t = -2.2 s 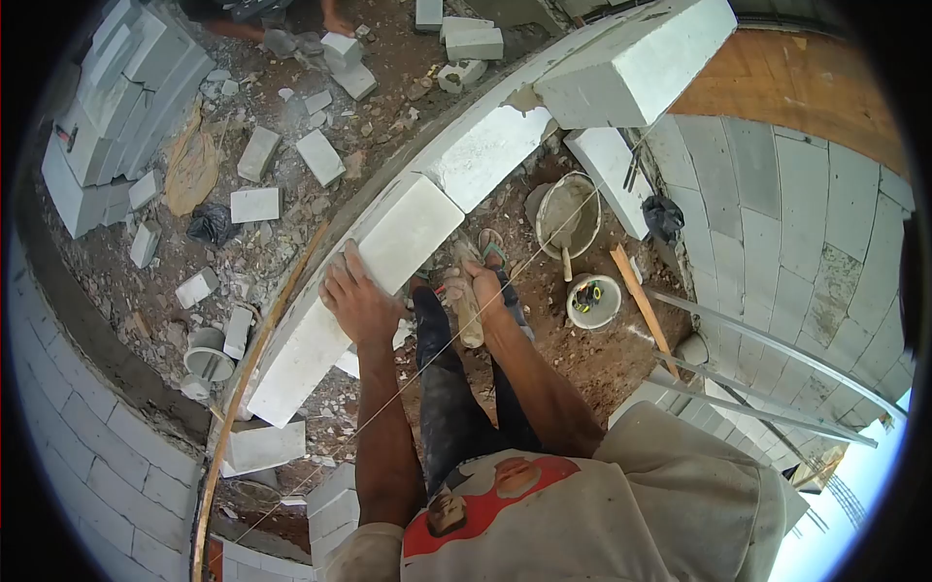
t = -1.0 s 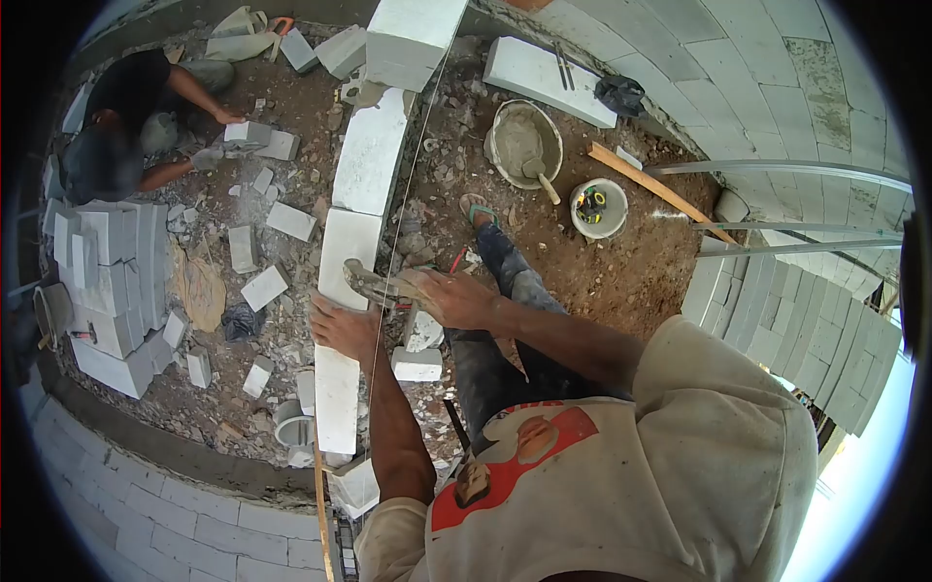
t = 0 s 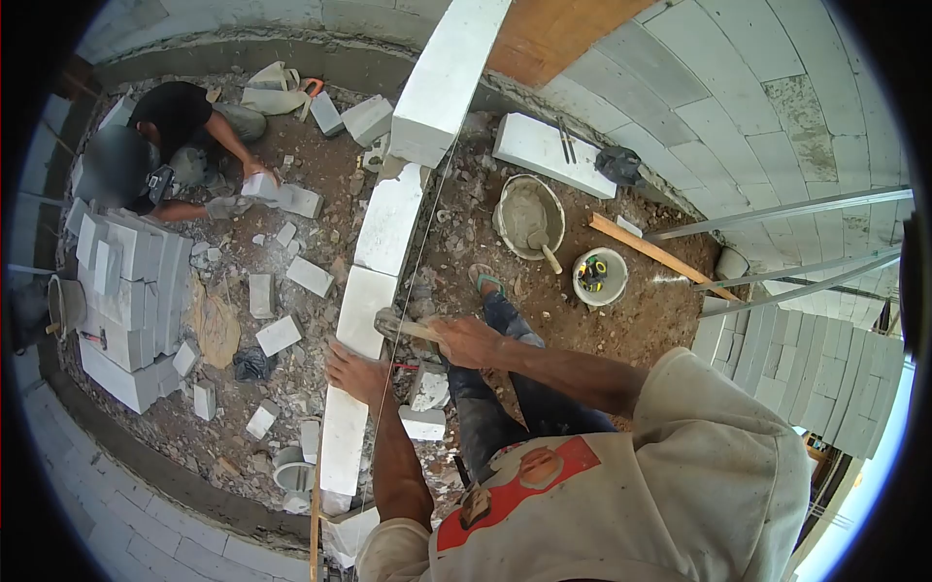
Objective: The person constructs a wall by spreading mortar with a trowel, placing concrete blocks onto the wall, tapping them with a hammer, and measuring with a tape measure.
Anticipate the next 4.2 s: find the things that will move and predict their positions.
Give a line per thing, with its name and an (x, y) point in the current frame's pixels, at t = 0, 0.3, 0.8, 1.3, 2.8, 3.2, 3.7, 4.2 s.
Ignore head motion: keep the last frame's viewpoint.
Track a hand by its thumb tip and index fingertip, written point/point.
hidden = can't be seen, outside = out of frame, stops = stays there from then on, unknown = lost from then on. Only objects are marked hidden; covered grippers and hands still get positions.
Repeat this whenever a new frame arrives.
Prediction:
claw hammer with wooden handle: (412, 329) (525, 278) (467, 41) (448, 119) stops
mortar trowel: (546, 250) (546, 250) (546, 250) (546, 250) (537, 235) (548, 224) (533, 229) (463, 233)
left hand: (378, 350)/(328, 339) (381, 351)/(325, 340) (483, 406)/(431, 398) (539, 378)/(486, 395) (519, 357)/(493, 370) (514, 366)/(493, 378) (514, 368)/(492, 380) (509, 369)/(486, 387)
right hand: (444, 346)/(433, 326) (525, 313)/(526, 270) (460, 45)/(480, 26) (543, 251)/(554, 252) (539, 247)/(537, 241) (552, 231)/(554, 227) (539, 246)/(542, 246) (486, 268)/(482, 255)

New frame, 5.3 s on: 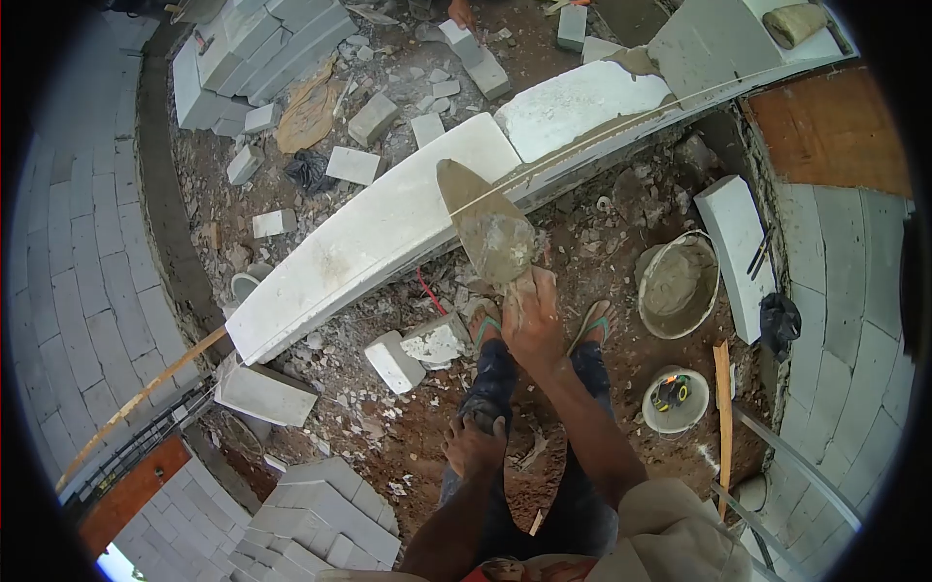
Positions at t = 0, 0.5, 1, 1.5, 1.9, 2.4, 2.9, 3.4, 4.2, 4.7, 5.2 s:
mortar trowel: (492, 236) (402, 257) (509, 354) (672, 291) (664, 309) (574, 288) (320, 278) (509, 112) (679, 286) (673, 307) (583, 165)
left hand: (499, 421)/(466, 416) (485, 422)/(455, 417) (497, 421)/(465, 418) (537, 431)/(502, 425) (541, 430)/(506, 421) (527, 424)/(486, 420) (503, 423)/(468, 424) (506, 424)/(471, 423) (530, 431)/(496, 425) (534, 427)/(497, 420) (524, 425)/(485, 423)
right hand: (509, 307)/(515, 278) (435, 318)/(428, 287) (518, 400)/(527, 385) (673, 304)/(676, 307) (661, 333)/(659, 334) (605, 349)/(610, 325) (392, 308)/(359, 259) (574, 184)/(563, 122) (672, 298)/(672, 299) (670, 335)/(668, 331) (670, 227)/(667, 170)

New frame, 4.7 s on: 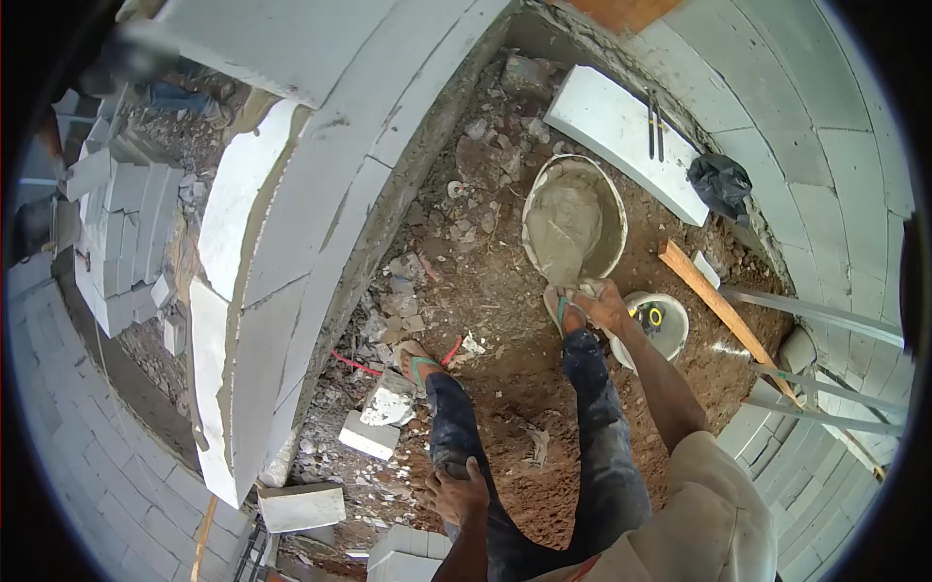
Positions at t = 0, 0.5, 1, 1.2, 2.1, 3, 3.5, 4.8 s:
mortar trowel: (562, 262) (258, 277) (239, 240) (227, 389) (570, 257) (328, 166) (274, 62) (380, 59)
left hand: (471, 462)/(437, 468) (456, 467)/(427, 475) (454, 471)/(428, 481) (457, 471)/(428, 481) (480, 461)/(447, 469) (466, 462)/(433, 474) stops
right hand: (572, 297)/(571, 291) (309, 309)/(249, 264) (277, 303)/(256, 267) (280, 430)/(256, 398) (570, 263)/(573, 261) (346, 220)/(382, 202) (214, 102)/(267, 116) (411, 76)/(444, 132)

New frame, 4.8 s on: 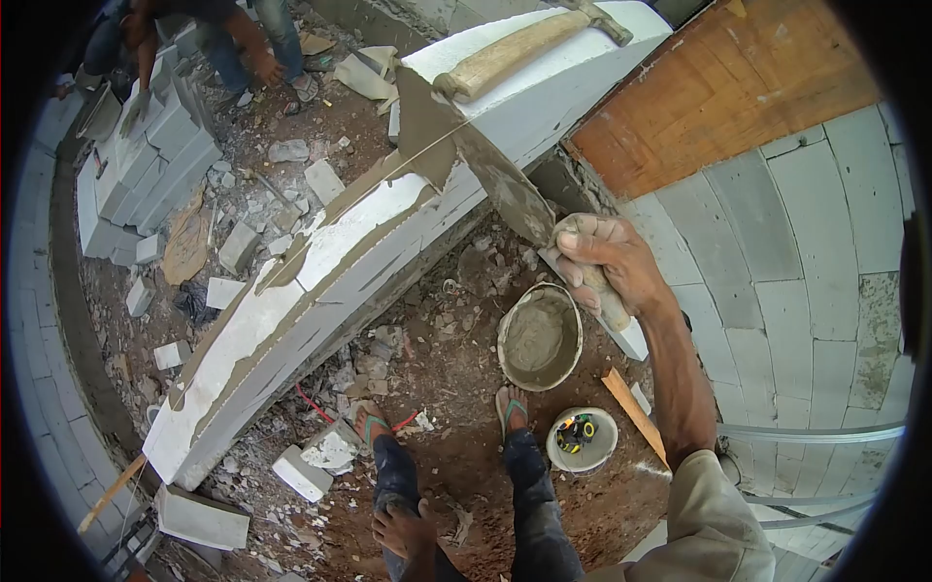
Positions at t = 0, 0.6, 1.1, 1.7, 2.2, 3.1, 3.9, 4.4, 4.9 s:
mortar trowel: (513, 196) (534, 379) (534, 386) stops
black plastic bag: (669, 327) (669, 327) (669, 327) (663, 321) (681, 359) (667, 362) stops
long-handled pincers: (623, 275) (623, 275) (623, 275) (623, 275) (623, 275) (641, 309) (660, 373) hidden hidden
large white concrete block: (623, 329) (623, 329) (623, 329) (623, 329) (623, 329) (623, 329) (613, 297) (631, 299) (636, 299)
left hand: (422, 504)/(387, 510) (427, 498)/(389, 503) (433, 480)/(402, 469) (476, 487)/(437, 485) (578, 332)/(566, 323) (585, 247)/(567, 244) (566, 231)/(547, 234) (588, 229)/(556, 242) (591, 286)/(612, 264)
right hand: (564, 234)/(559, 256) (522, 392)/(534, 390) (581, 505)/(586, 490) (671, 325)/(680, 332) (695, 361)/(691, 361) (640, 332)/(650, 327) (654, 339)/(641, 347) (677, 317)/(677, 328) (650, 338)/(664, 300)

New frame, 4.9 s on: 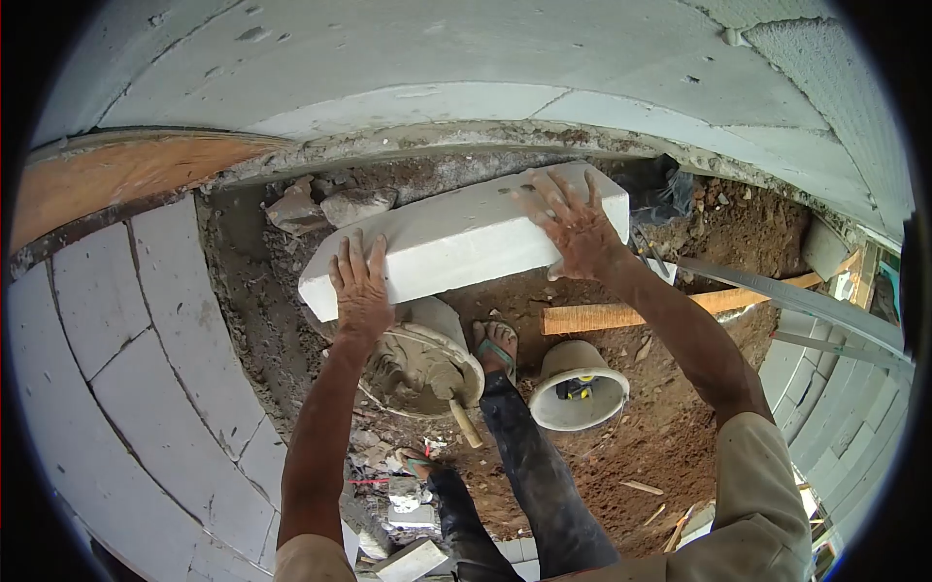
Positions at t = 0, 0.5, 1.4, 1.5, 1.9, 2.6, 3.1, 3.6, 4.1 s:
large white concrete block: (466, 237) (466, 364) hidden hidden outside outside (254, 581) (252, 579) (248, 573)
left hand: (384, 292)/(374, 235) (370, 449)/(357, 379) unknown
right hand: (552, 271)/(518, 192) (633, 371)/(613, 311) unknown

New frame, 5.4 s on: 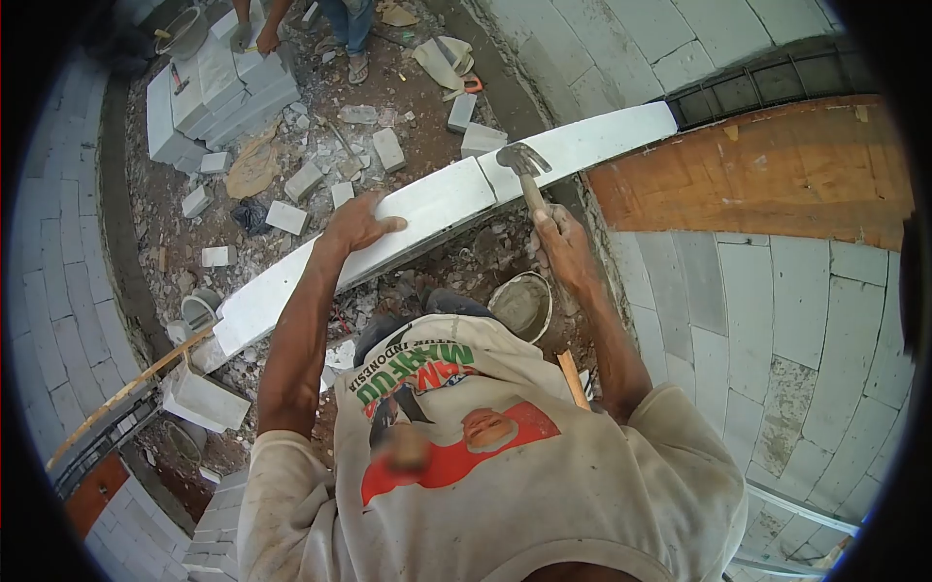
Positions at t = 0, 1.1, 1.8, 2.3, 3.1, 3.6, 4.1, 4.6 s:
claw hammer with wooden handle: (533, 196) (513, 210) (345, 195) (190, 319) (198, 348) (206, 345) (315, 262) (402, 304)
left hand: (402, 226)/(382, 197) (405, 229)/(383, 199) (325, 261)/(304, 254) (312, 264)/(289, 257) (301, 268)/(288, 259) (312, 270)/(289, 262) (309, 306)/(280, 255) (302, 305)/(279, 257)
right hand: (540, 211)/(534, 219) (526, 222)/(531, 227) (369, 217)/(384, 189) (191, 306)/(186, 299) (192, 343)/(191, 330) (204, 332)/(200, 318) (331, 298)/(345, 275) (418, 311)/(424, 292)

